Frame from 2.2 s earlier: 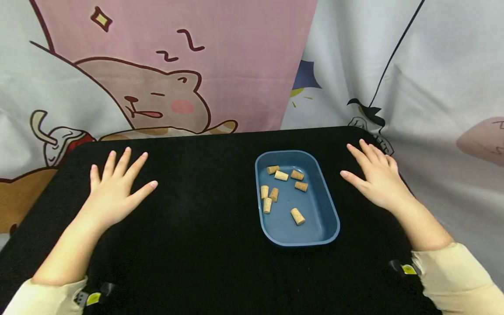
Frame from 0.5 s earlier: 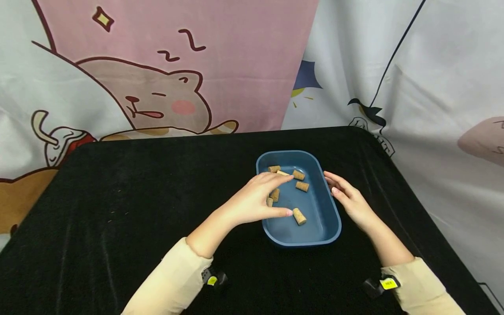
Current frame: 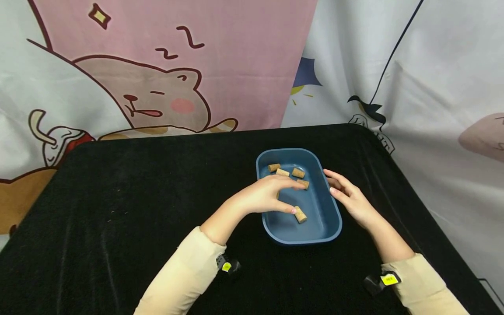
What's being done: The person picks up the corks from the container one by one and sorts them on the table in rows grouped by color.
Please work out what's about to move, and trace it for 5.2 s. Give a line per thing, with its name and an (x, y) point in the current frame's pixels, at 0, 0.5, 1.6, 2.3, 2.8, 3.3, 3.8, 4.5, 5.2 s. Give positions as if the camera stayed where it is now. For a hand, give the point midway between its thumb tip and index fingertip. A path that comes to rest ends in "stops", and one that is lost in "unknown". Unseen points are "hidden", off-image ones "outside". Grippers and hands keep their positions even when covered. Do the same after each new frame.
light cork: (300, 214) (300, 214) (299, 215) (302, 198) (285, 181) (257, 161) (238, 155) (232, 162) (229, 167)
left hand: (307, 199) (307, 206) (309, 220) (314, 200) (294, 181) (264, 159) (244, 151) (238, 158) (234, 164)

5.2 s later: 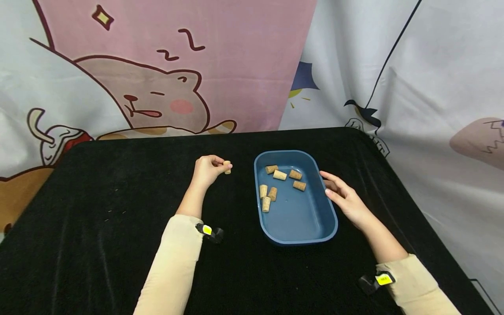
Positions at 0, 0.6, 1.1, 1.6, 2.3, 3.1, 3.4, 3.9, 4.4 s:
left hand: (233, 165) (233, 162) (235, 150) (259, 154) (276, 181) (278, 200) (277, 203) (276, 207) (274, 206)

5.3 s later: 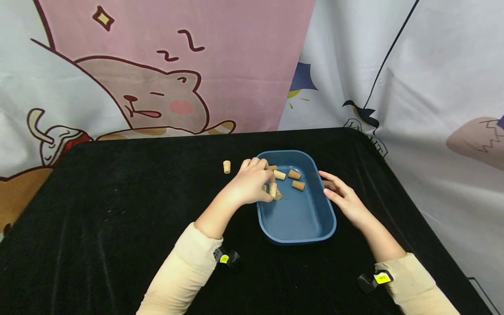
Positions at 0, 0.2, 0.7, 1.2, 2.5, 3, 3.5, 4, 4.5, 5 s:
light cork: (272, 190) (270, 179) (258, 161) (236, 150) (211, 158) (211, 164) (212, 168) stops
left hand: (279, 193) (277, 182) (264, 164) (242, 152) (216, 160) (216, 166) (217, 170) (218, 165) (227, 152) (245, 155)

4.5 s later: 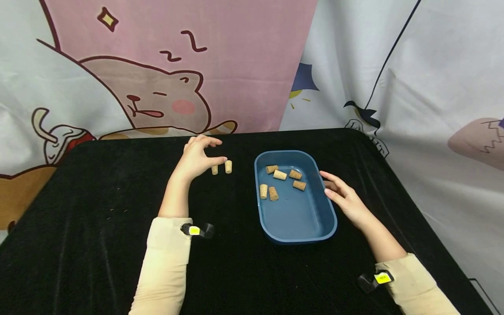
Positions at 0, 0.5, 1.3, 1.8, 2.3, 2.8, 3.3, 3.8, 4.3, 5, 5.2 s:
light cork: (264, 192) (264, 192) (264, 192) (264, 192) (264, 192) (266, 190) (267, 191) (269, 192) (265, 174) (244, 150) (235, 146)
left hand: (229, 151) (247, 155) (269, 177) (272, 182) (275, 187) (272, 190) (269, 188) (274, 193) (273, 173) (249, 151) (240, 148)

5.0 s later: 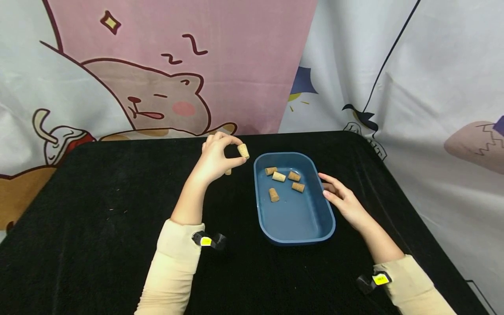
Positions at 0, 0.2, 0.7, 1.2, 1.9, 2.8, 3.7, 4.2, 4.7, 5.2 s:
light cork: (243, 151) (235, 148) (217, 148) (209, 155) (203, 164) (202, 170) stops
left hand: (249, 153) (240, 149) (221, 150) (213, 156) (207, 165) (206, 171) (216, 148) (248, 153) (268, 163) (277, 168)

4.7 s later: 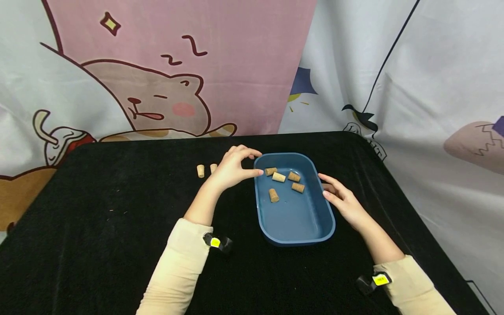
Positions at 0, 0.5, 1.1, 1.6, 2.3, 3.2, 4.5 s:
light cork: (279, 177) (279, 177) (279, 177) (279, 177) (279, 177) (286, 169) (258, 152)
left hand: (267, 163) (277, 168) (280, 173) (284, 176) (282, 175) (289, 170) (258, 153)

